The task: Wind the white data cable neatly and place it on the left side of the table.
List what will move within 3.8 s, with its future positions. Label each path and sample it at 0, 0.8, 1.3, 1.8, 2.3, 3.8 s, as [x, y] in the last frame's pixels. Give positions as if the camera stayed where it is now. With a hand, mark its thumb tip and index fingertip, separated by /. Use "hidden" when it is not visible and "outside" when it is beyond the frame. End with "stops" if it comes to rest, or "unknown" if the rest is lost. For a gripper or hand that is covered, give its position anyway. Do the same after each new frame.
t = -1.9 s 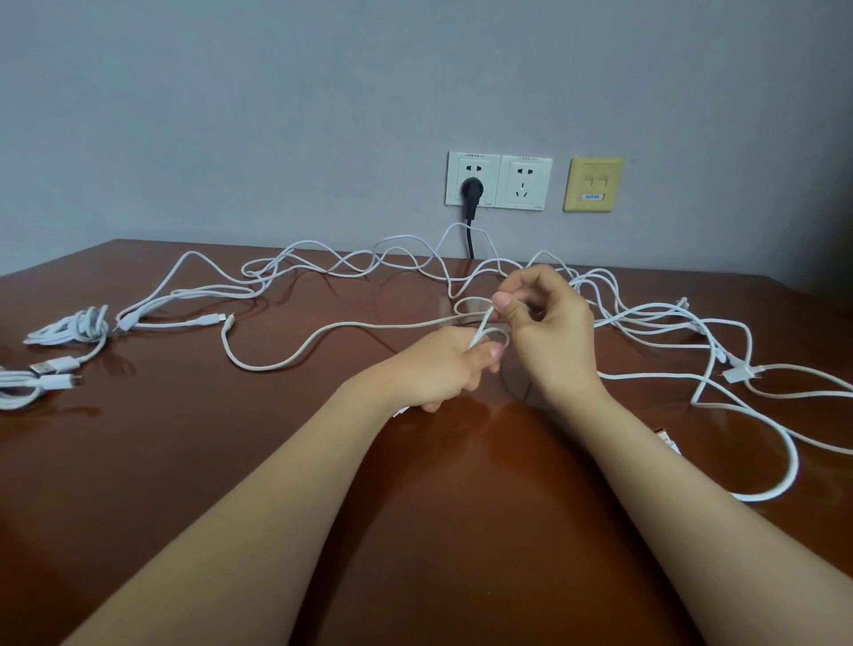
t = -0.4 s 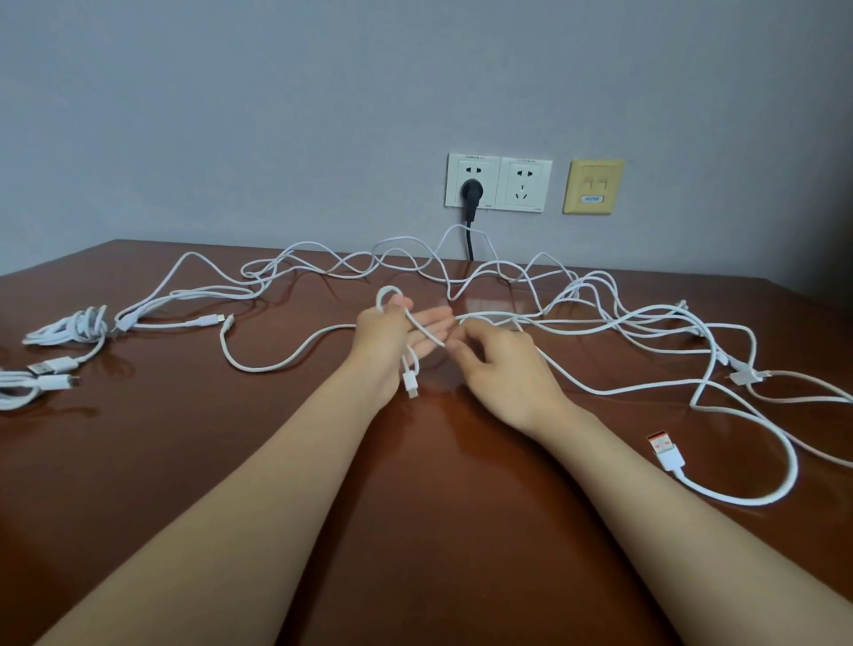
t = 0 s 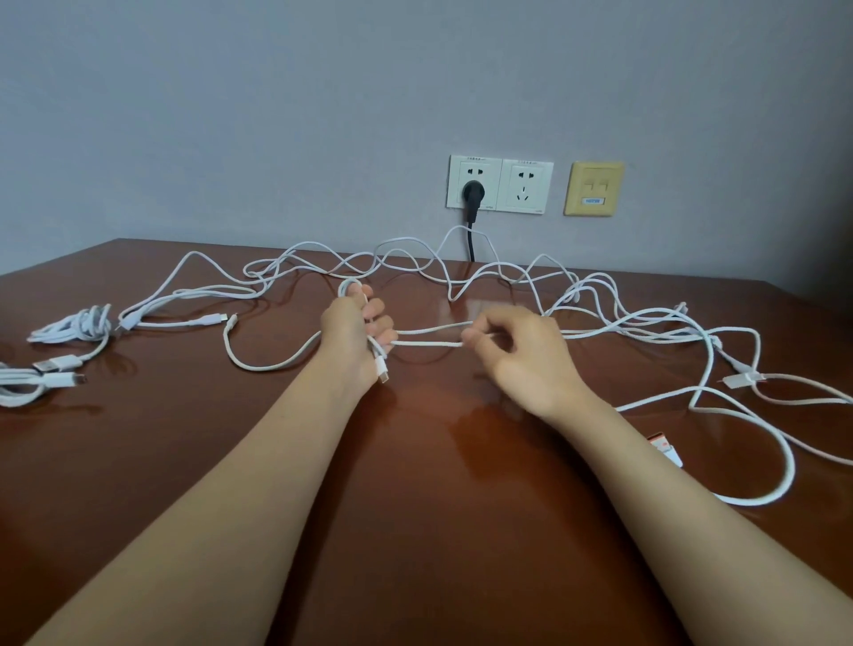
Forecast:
white data cable: [389, 341] [442, 339] [443, 339] [437, 340] [473, 335] [452, 307]
left hand: [363, 292]/[372, 292] [422, 254]/[454, 329] [471, 309]/[464, 321] [459, 309]/[467, 326] [488, 328]/[489, 346] [454, 297]/[465, 309]
right hand: [459, 326]/[473, 348] [439, 322]/[461, 325] [477, 302]/[465, 326] [480, 298]/[475, 323] [490, 290]/[486, 302] [458, 316]/[462, 337]

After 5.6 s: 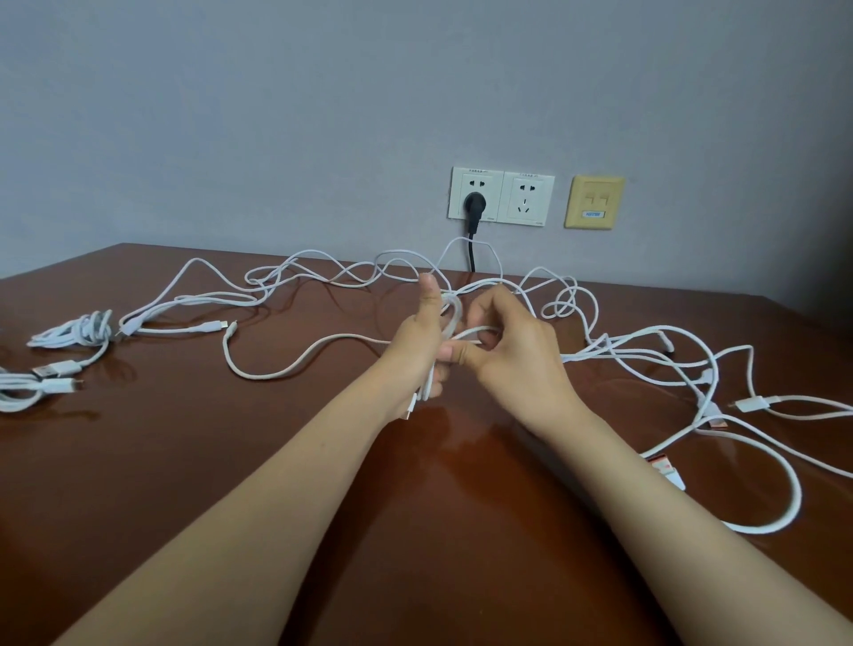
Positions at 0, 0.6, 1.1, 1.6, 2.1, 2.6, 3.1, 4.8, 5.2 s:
white data cable: [441, 341] [457, 348] [441, 341] [434, 320] [447, 314] [389, 306] [397, 307] [491, 368] [495, 361]
right hand: [435, 346]/[475, 332] [471, 333]/[455, 322] [489, 310]/[479, 323] [479, 310]/[478, 325] [459, 334]/[464, 357] [481, 318]/[476, 347] [497, 364]/[464, 346] [515, 300]/[540, 345] [512, 301]/[540, 344]

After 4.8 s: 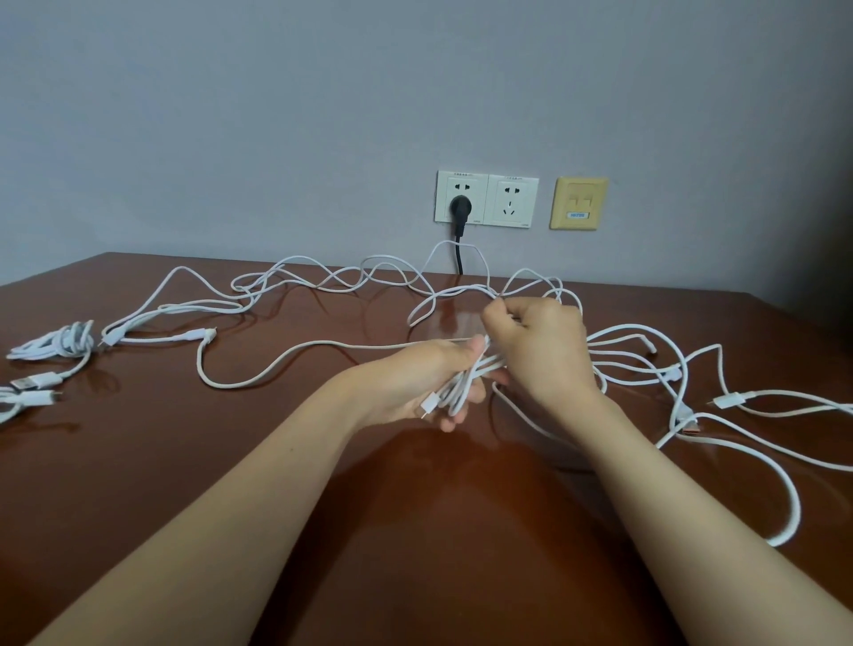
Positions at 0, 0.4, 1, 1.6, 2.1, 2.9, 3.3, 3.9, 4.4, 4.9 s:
white data cable: [473, 370] [477, 363] [511, 366] [431, 313] [452, 355] [480, 378] [501, 356] [447, 302] [473, 348] [507, 346]
right hand: [496, 302]/[520, 346] [492, 303]/[520, 345] [504, 286]/[504, 327] [432, 349]/[437, 355] [459, 333]/[468, 354] [457, 336]/[470, 361] [482, 324]/[484, 359] [436, 331]/[433, 354] [475, 309]/[472, 315] [481, 350]/[482, 345]

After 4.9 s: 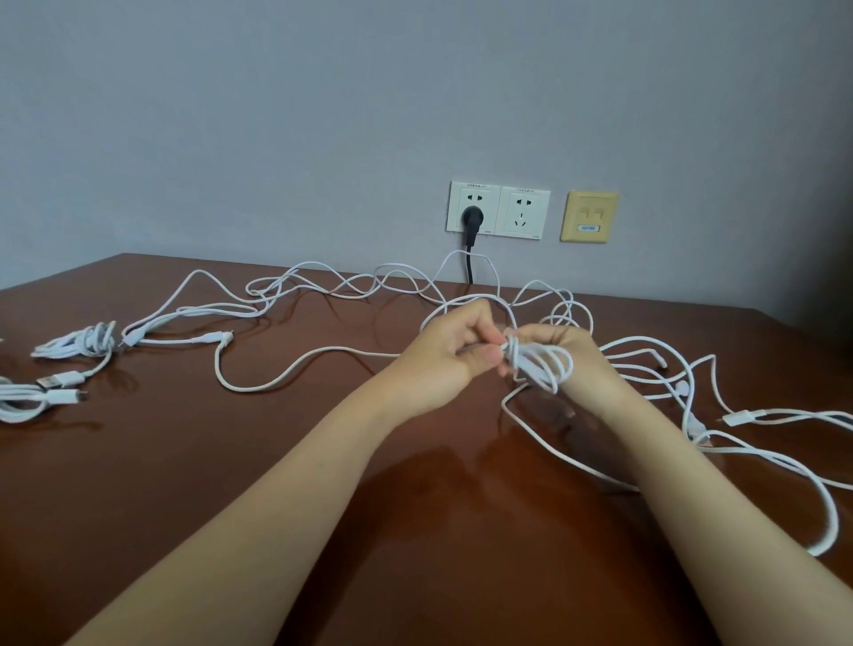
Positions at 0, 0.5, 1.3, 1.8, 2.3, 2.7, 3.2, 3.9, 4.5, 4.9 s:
white data cable: [522, 358] [456, 314] [518, 357] [457, 294] [452, 315] [474, 333] [483, 333] [481, 349] stops
left hand: [492, 350]/[495, 349] [443, 307]/[440, 314] [481, 349]/[485, 343] [429, 303]/[422, 298] [457, 321]/[451, 296] [474, 337]/[476, 318] [488, 348]/[484, 335] [484, 330]/[497, 316] [495, 326]/[509, 311] [485, 319]/[496, 300]
right hand: [495, 360]/[498, 356] [454, 338]/[454, 352] [498, 340]/[501, 342] [478, 335]/[468, 337] [464, 323]/[460, 319] [486, 304]/[481, 302] [493, 311]/[491, 319] [484, 331]/[493, 336] [490, 320]/[485, 333] [487, 325]/[478, 324]

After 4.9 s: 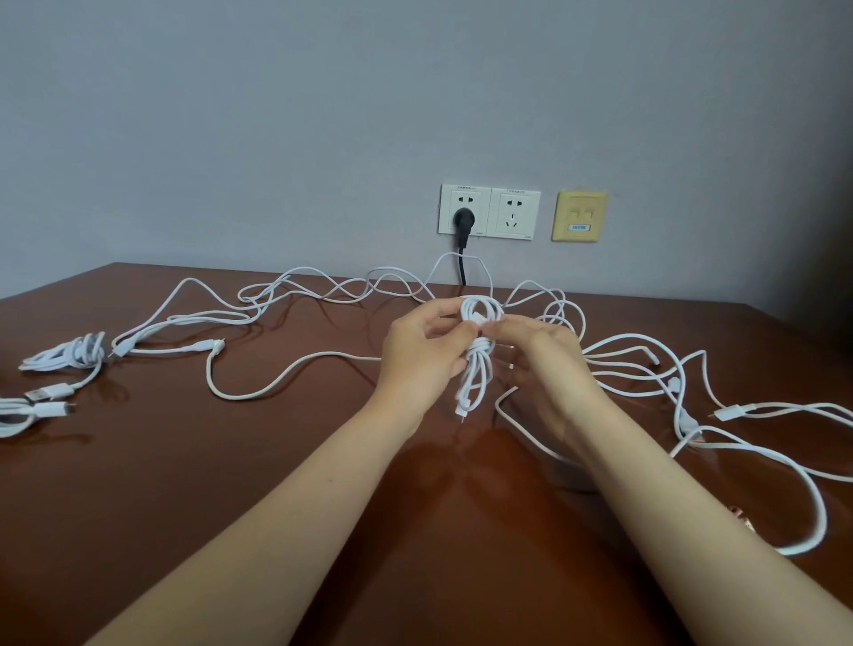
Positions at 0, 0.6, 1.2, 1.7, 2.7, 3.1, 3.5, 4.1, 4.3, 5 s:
white data cable: [478, 349] [465, 355] [439, 373] [242, 377] [7, 539] stops
off-white data cable: [327, 353] [327, 353] [327, 353] [327, 353] [327, 353] [286, 364] [330, 363] [451, 375] [458, 331] [436, 329]
left hand: [477, 321]/[486, 301] [465, 327]/[477, 310] [436, 342]/[431, 325] [194, 356]/[178, 347] [7, 436]/[99, 437] [209, 418]/[231, 380] [272, 411]/[280, 386] [433, 377]/[452, 391] [436, 330]/[456, 341] [408, 322]/[444, 336]
right hand: [478, 326]/[469, 326] [468, 328]/[470, 329] [436, 349]/[441, 339] [223, 408]/[238, 374] [35, 582]/[87, 465] [358, 461]/[341, 431] [416, 436]/[397, 410] [441, 384]/[438, 365] [472, 349]/[477, 351] [462, 358]/[459, 358]

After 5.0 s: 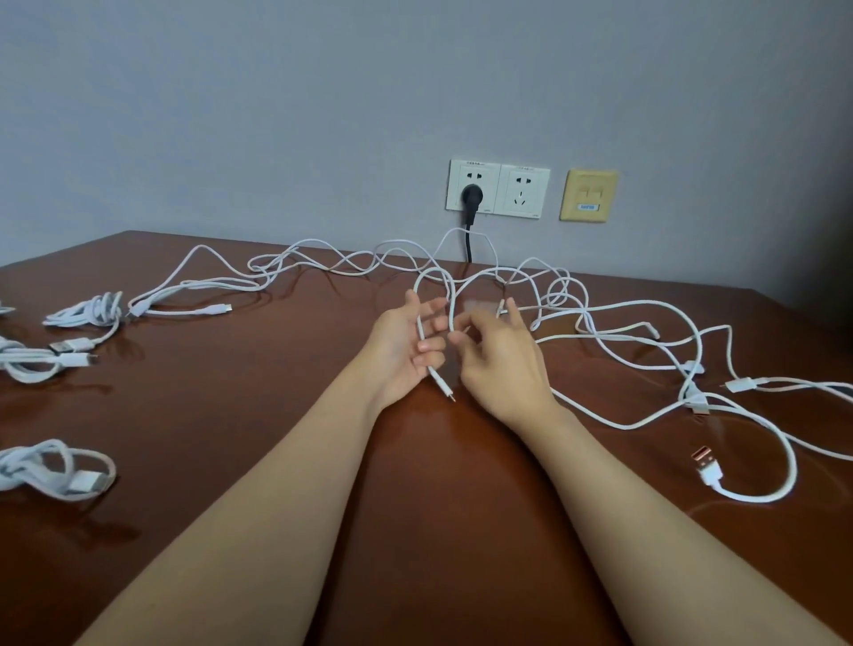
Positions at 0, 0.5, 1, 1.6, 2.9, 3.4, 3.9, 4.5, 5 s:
off-white data cable: [440, 300] [446, 310] [443, 316] [392, 333] [449, 324] [443, 324] [417, 297] [444, 299] [440, 301]
left hand: [413, 292]/[447, 305] [441, 300]/[459, 319] [440, 299]/[455, 320] [379, 315]/[386, 304] [463, 313]/[463, 338] [443, 323]/[454, 331] [413, 292]/[423, 307] [451, 295]/[475, 302] [437, 299]/[430, 314]
right hand: [463, 327]/[461, 328] [443, 332]/[447, 347] [443, 332]/[445, 355] [459, 329]/[476, 350] [493, 300]/[485, 306] [482, 300]/[476, 299] [480, 313]/[471, 311] [466, 328]/[455, 330] [442, 327]/[463, 341]

